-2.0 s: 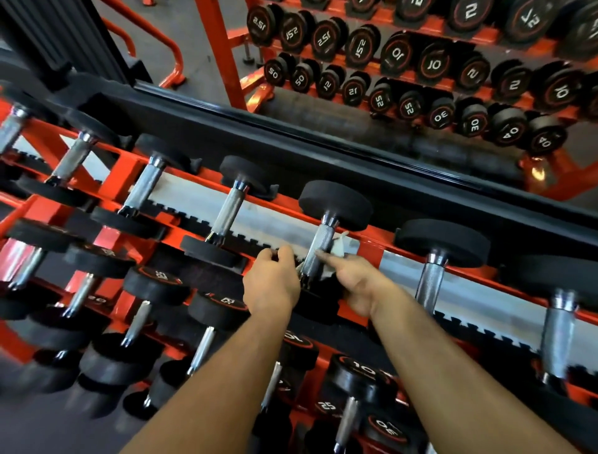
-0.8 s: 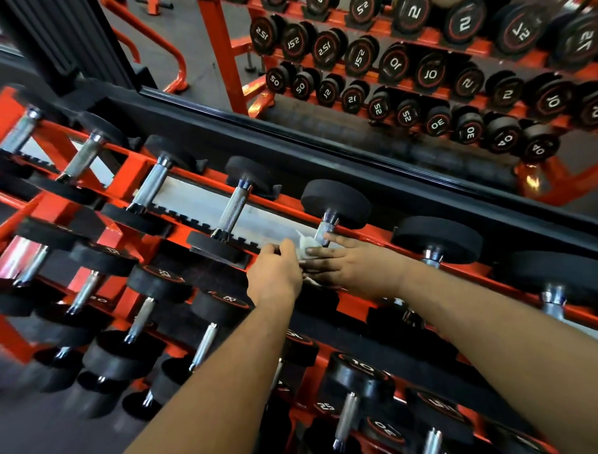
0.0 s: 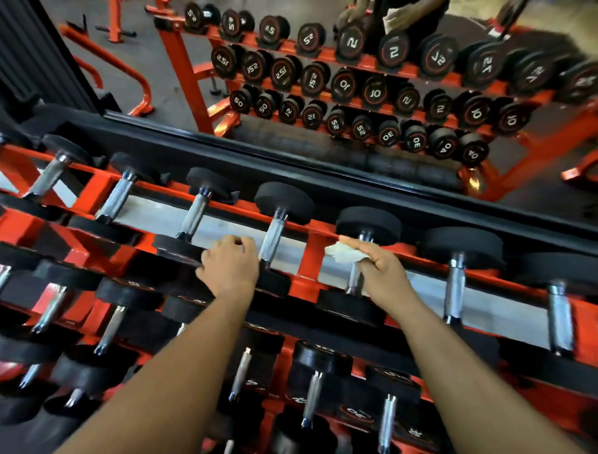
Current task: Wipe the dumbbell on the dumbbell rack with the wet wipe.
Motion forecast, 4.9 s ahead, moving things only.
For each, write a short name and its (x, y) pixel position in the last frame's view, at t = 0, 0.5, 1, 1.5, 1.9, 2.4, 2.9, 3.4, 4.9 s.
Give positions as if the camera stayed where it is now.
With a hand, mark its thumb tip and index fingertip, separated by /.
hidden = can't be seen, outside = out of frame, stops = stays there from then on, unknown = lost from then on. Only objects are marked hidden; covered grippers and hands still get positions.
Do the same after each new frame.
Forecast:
white wet wipe: (344, 253) (366, 298) (369, 264) hidden hidden hidden (343, 259) (350, 252) (378, 253)
left hand: (242, 240)/(240, 248) (337, 269)/(323, 279) (330, 269)/(323, 265) (331, 266)/(324, 263) (331, 265)/(321, 261) (331, 264)/(321, 262) (331, 264)/(322, 262) (333, 264)/(325, 262) (336, 265)/(329, 263)
right hand: (360, 265)/(338, 241) (378, 306)/(360, 287) (385, 267)/(368, 250) (355, 291)/(336, 286) (357, 286)/(344, 282) (355, 287)/(347, 284) (362, 289)/(346, 284) (369, 287)/(347, 278) (368, 255)/(361, 251)

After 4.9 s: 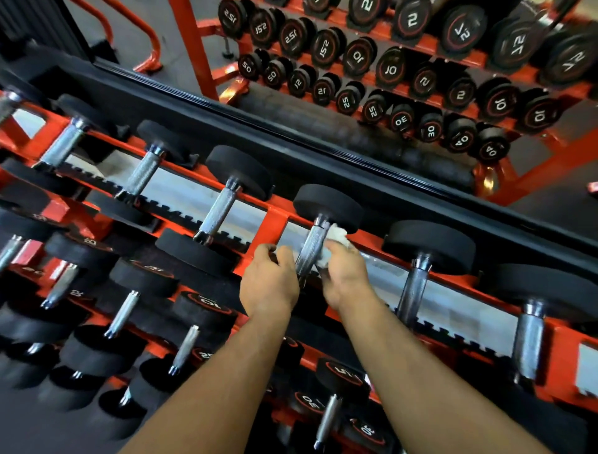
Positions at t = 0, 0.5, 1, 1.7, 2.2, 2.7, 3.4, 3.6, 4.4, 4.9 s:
white wet wipe: (334, 242) (325, 236) (308, 244) (305, 249) (304, 253) (323, 265) (310, 280) (337, 290) (457, 325) (411, 314)
left hand: (277, 249)/(276, 246) (278, 245)/(278, 247) (279, 248)/(281, 250) (279, 247)/(281, 249) (277, 247)/(278, 251) (274, 249)/(275, 249) (271, 248)/(274, 251) (274, 247)/(275, 254) (387, 313)/(354, 313) (377, 305)/(363, 302)
right hand: (322, 243)/(316, 237) (298, 221)/(303, 229) (300, 221)/(302, 231) (296, 229)/(295, 241) (295, 236)/(293, 246) (303, 269)/(296, 274) (328, 289)/(300, 288) (359, 291)/(324, 282) (466, 341)/(451, 317) (432, 335)/(396, 316)

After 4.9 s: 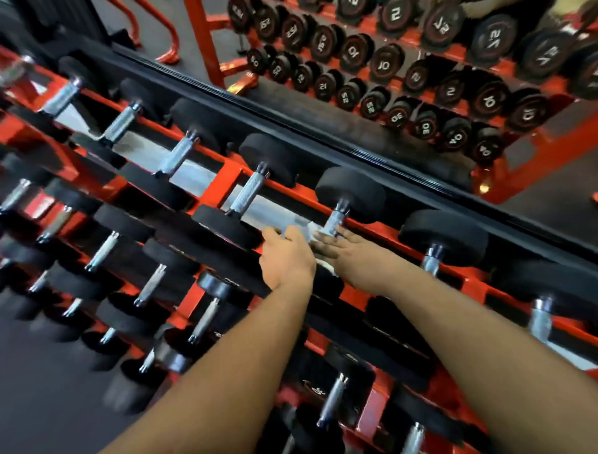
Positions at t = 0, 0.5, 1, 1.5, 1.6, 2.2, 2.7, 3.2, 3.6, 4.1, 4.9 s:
white wet wipe: (320, 245) (319, 234) (321, 233) (323, 231) (323, 231) hidden hidden (317, 227) (321, 228) (318, 253) (356, 229)
left hand: (286, 230)/(280, 233) (285, 227)/(285, 233) (287, 227)/(288, 232) stops
right hand: (335, 265)/(307, 246) (334, 260)/(305, 247) (320, 255)/(309, 250) (321, 256)/(318, 256) (333, 259)/(316, 250) (313, 248)/(314, 254) (318, 253)/(305, 249) (333, 256)/(316, 248) (336, 255)/(315, 247) (327, 239)/(318, 238) (359, 236)/(349, 230)

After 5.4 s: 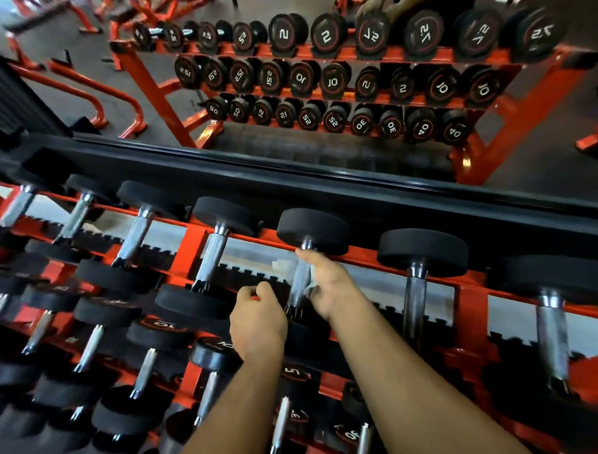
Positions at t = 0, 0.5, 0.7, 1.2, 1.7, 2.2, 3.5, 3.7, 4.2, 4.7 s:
white wet wipe: (311, 284) (298, 268) (298, 269) (296, 274) (292, 285) (304, 304) (458, 333) (469, 322) (446, 296) (405, 312)
left hand: (256, 287)/(264, 293) (258, 286)/(266, 292) (258, 287)/(267, 296) (257, 288)/(267, 302) (257, 287)/(260, 289) (256, 287)/(261, 293) (329, 332)/(294, 321) (390, 345)/(356, 343) (372, 331)/(364, 327) (379, 326)/(375, 322)
right hand: (291, 256)/(293, 261) (290, 252)/(294, 255) (286, 249)/(285, 256) (291, 256)/(289, 264) (287, 268)/(283, 282) (299, 306)/(304, 323) (481, 341)/(462, 312) (498, 331)/(483, 303) (473, 308)/(446, 279) (441, 342)/(397, 332)

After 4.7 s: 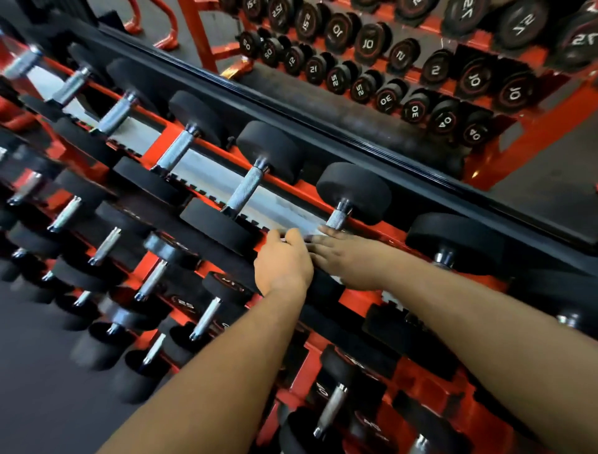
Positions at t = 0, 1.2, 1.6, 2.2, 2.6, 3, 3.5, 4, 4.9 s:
white wet wipe: (318, 234) (322, 233) (322, 230) (320, 242) (319, 249) (318, 257) (327, 236) (329, 225) (327, 218)
left hand: (286, 232)/(289, 235) (285, 228)/(292, 241) (286, 228)/(294, 241) (287, 229)/(295, 243) (288, 228)/(296, 244) (288, 229)/(295, 245) (288, 230)/(295, 248) (296, 227)/(291, 233) (297, 231)/(300, 245)
right hand: (336, 263)/(307, 250) (335, 261)/(314, 250) (335, 260)/(315, 246) (311, 248)/(315, 255) (312, 247)/(310, 252) (324, 243)/(313, 240) (344, 242)/(326, 221) (329, 245)/(336, 201) (321, 194)/(315, 209)

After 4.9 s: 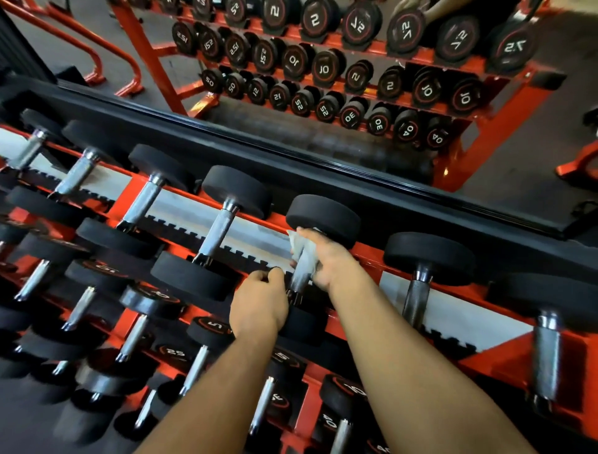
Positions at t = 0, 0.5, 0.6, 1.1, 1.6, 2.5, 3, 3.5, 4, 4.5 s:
white wet wipe: (302, 251) (304, 257) (305, 255) (302, 255) (296, 265) (306, 292) (306, 300) (408, 340) (424, 339) (418, 317)
left hand: (272, 271)/(278, 283) (271, 270)/(276, 289) (272, 271)/(278, 290) (271, 270)/(277, 280) (272, 269)/(277, 286) (269, 269)/(273, 277) (264, 271)/(271, 280) (353, 324)/(338, 311) (381, 324)/(364, 317) (383, 323)/(364, 313)
right hand: (292, 228)/(290, 242) (295, 237)/(294, 245) (294, 235)/(295, 239) (289, 235)/(288, 242) (288, 254)/(288, 259) (306, 304)/(300, 311) (326, 313)/(312, 312) (460, 361)/(418, 334) (462, 361)/(445, 358) (446, 333)/(427, 324)

